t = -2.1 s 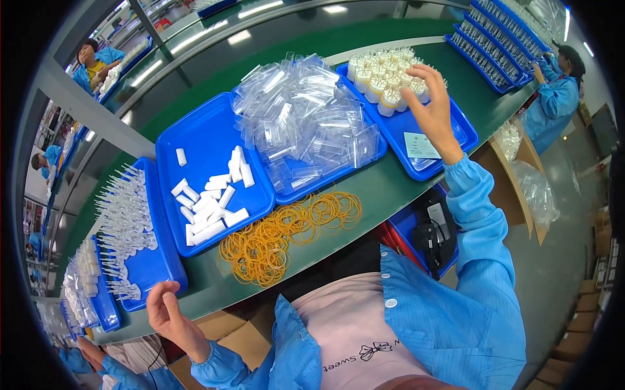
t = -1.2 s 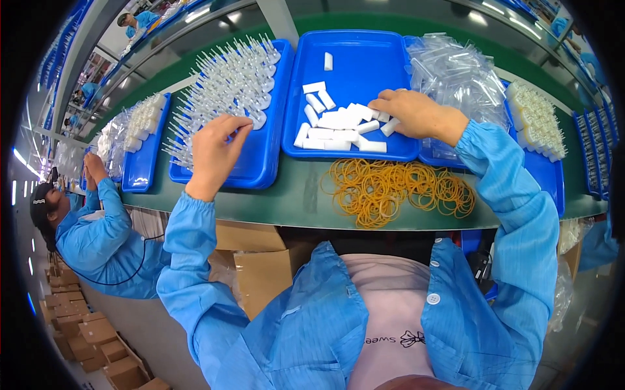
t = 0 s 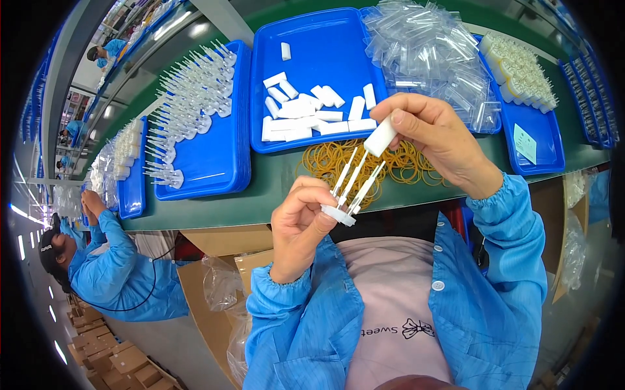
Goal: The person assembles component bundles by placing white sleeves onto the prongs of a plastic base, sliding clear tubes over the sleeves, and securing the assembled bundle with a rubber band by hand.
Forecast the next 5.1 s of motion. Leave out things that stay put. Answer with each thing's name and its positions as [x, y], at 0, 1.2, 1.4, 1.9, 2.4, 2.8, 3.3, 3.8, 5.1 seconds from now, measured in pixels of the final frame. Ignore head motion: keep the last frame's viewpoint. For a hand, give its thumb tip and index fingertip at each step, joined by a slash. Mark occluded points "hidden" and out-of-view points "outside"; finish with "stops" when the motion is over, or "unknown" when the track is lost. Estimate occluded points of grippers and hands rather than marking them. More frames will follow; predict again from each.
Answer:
white pronged plastic base: [342, 208] [335, 203] [326, 207] [329, 205] [328, 201] [325, 199] [346, 204] [359, 221] [374, 211]
white sleeve: [380, 136] [342, 180] [333, 183] [343, 187] [339, 179] [337, 177] [356, 178] [378, 201] hidden
white sleeve: [369, 96] hidden hidden [342, 107] [349, 110] [358, 109] [355, 126] [387, 152] [392, 192]
left hand: [336, 214]/[333, 203] [332, 213]/[323, 198] [324, 214]/[314, 202] [319, 209]/[316, 196] [315, 204]/[313, 191] [313, 204]/[305, 186] [333, 209]/[327, 197] [348, 217]/[349, 207] [372, 218]/[375, 209]
right hand: [395, 116]/[373, 114] [374, 107]/[360, 93] [368, 109]/[355, 98] [356, 76]/[328, 100] [364, 81]/[332, 104] [376, 78]/[335, 99] [381, 85]/[338, 111] [405, 134]/[389, 142] [400, 179]/[400, 171]

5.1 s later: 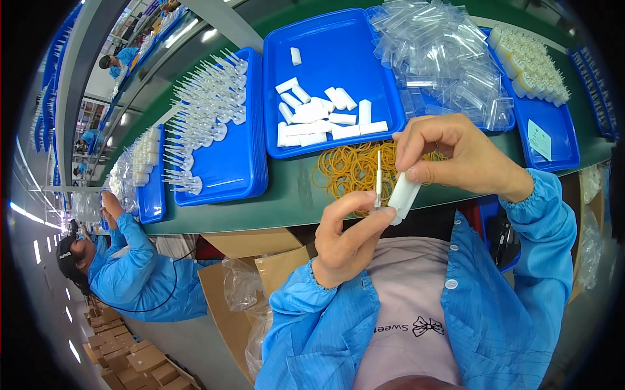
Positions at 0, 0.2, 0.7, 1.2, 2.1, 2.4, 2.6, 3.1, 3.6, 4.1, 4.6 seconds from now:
white pronged plastic base: [387, 214] [388, 222] [362, 197] [350, 194] [371, 199] [376, 200] [370, 200] [345, 186] [344, 191] [360, 205] [371, 210]
white sleeve: hidden hidden [371, 178] [359, 177] [381, 180] [386, 184] hidden hidden hidden hidden hidden
white sleeve: [402, 195] [398, 208] [361, 176] hidden hidden hidden hidden hidden hidden hidden hidden
white sleeve: [364, 112] [364, 112] [364, 112] [354, 95] [372, 145] [372, 175] [373, 182] [346, 169] [344, 171] hidden hidden
white sleeve: [335, 98] [335, 98] [335, 98] [335, 98] [335, 98] [335, 98] [335, 98] [335, 98] [348, 113] [357, 143] [379, 156]
left hand: [385, 220]/[387, 212] [381, 223]/[373, 210] [354, 204]/[349, 190] [343, 200]/[338, 186] [367, 204]/[370, 196] [372, 205]/[373, 194] [365, 200]/[345, 184] [338, 192]/[332, 179] [333, 191]/[332, 179] [349, 205]/[352, 195] [356, 222]/[371, 208]
right hand: [410, 181]/[410, 174] [403, 195]/[404, 190] [373, 111]/[370, 112] [356, 96]/[349, 87] [369, 127]/[367, 129] [369, 160]/[374, 159] [370, 167]/[377, 164] [352, 96]/[352, 84] [361, 110]/[359, 101] [366, 129]/[358, 125] [383, 147]/[379, 139]

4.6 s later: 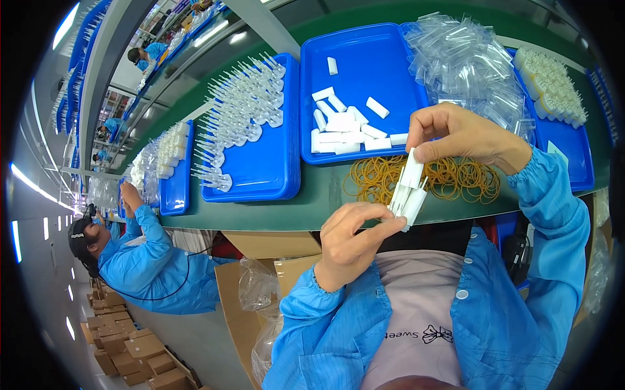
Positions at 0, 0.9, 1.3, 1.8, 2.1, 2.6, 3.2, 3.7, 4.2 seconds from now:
white pronged plastic base: [399, 220] [374, 215] [355, 201] [351, 201] [374, 211] [384, 220] [389, 229] [398, 224] [373, 218]
white sleeve: [412, 170] [382, 201] [350, 180] [346, 180] hidden hidden hidden hidden hidden
white sleeve: [377, 107] [377, 107] [379, 107] [373, 95] [385, 131] [393, 165] [389, 207] hidden hidden
left hand: [384, 231]/[400, 218] [371, 216]/[360, 194] [349, 205]/[340, 198] [345, 207]/[334, 200] [365, 211]/[359, 205] [374, 221]/[374, 214] [383, 229]/[370, 226] [417, 241]/[389, 180] [362, 211]/[378, 174]
right hand: [416, 161]/[412, 154] [380, 192]/[384, 187] [372, 108]/[370, 95] [375, 97]/[374, 93] [380, 113]/[383, 120] [386, 152]/[396, 151] [392, 201]/[403, 196] [403, 219]/[403, 208] [470, 125]/[457, 113]

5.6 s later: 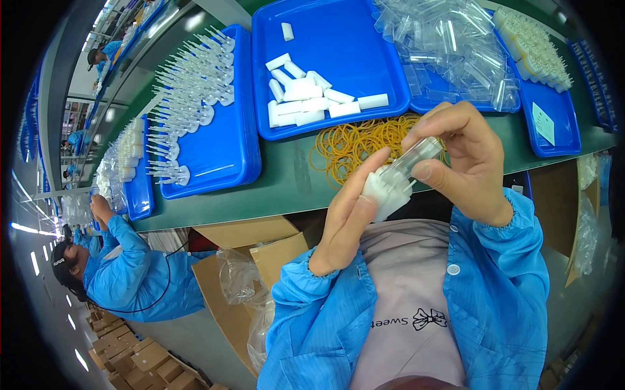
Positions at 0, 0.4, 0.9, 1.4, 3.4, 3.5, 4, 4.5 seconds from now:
white pronged plastic base: [376, 206] [386, 207] [381, 200] [386, 209] [426, 197] [424, 195] [420, 193] [411, 199]
clear plastic tube: [414, 160] [422, 163] [430, 183] [439, 167] [434, 136] [433, 141] [429, 168] [416, 179]
left hand: [371, 197]/[377, 153] [366, 191]/[384, 152] [367, 172]/[379, 139] [418, 207]/[392, 177] [416, 180]/[421, 149] [415, 179]/[423, 151] [405, 171]/[417, 145] [376, 143]/[421, 144]
right hand: [413, 173]/[416, 132] [418, 181]/[418, 139] [420, 206]/[442, 163] [440, 187]/[450, 141] [430, 201]/[436, 107] [426, 196]/[435, 106] [421, 189]/[429, 137] [415, 195]/[412, 154]

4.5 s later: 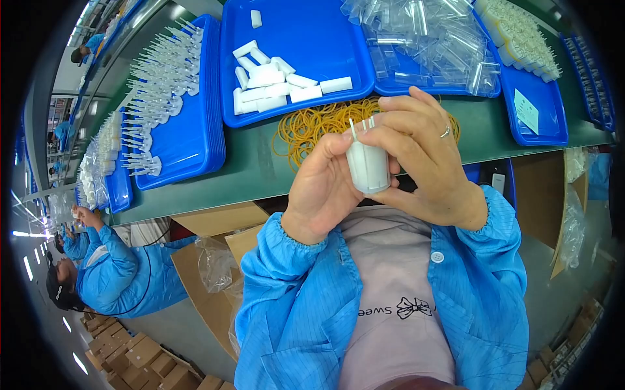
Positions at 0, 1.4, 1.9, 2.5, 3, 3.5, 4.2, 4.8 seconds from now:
white pronged plastic base: [372, 185] [344, 170] [345, 178] [334, 169] [331, 164] [345, 155] [356, 185] [347, 164]
clear plastic tube: hidden [424, 127] [399, 157] [378, 146] [377, 140] [399, 136] [390, 184] [381, 164]
left hand: [335, 127]/[384, 127] [367, 179]/[346, 141] [370, 187]/[351, 155] [343, 176]/[339, 153] [343, 166]/[336, 144] [338, 169]/[325, 136] [367, 206]/[342, 168] [351, 178]/[334, 146]
right hand: [376, 181]/[368, 138] [448, 113]/[433, 90] [412, 139]/[411, 109] [387, 132]/[386, 121] [385, 138]/[386, 124] [414, 129]/[412, 119] [405, 190]/[411, 170] [392, 170]/[396, 147]

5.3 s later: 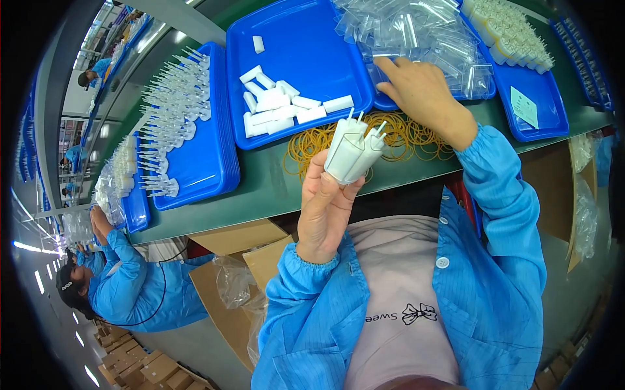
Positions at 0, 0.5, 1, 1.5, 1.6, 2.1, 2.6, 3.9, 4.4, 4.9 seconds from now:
white pronged plastic base: [339, 175] [332, 173] [327, 172] [339, 178] [342, 177] [349, 184] [357, 187] [374, 180] [369, 179] [354, 174]
clear plastic tube: [363, 161] [355, 157] [350, 155] [365, 167] [373, 166] hidden hidden hidden hidden hidden
clear plastic tube: hidden [379, 78] [387, 77] [396, 86] [403, 101] [401, 124] [402, 147] [410, 136] [404, 136] [388, 117]
left hand: [325, 176]/[331, 150] [317, 176]/[322, 149] [312, 176]/[318, 149] [339, 183]/[324, 151] [350, 190]/[318, 147] [362, 195]/[337, 162] [369, 197]/[352, 168] [381, 193]/[377, 158] [376, 189]/[374, 155] [367, 183]/[352, 149]
right hand: [384, 86]/[383, 64] [381, 91]/[379, 67] [383, 93]/[390, 78] [417, 72]/[411, 51] [430, 85]/[414, 51] [418, 107]/[409, 90] [406, 106]/[423, 126] [393, 99]/[419, 123] [389, 102]/[411, 118] [398, 105]/[389, 104]

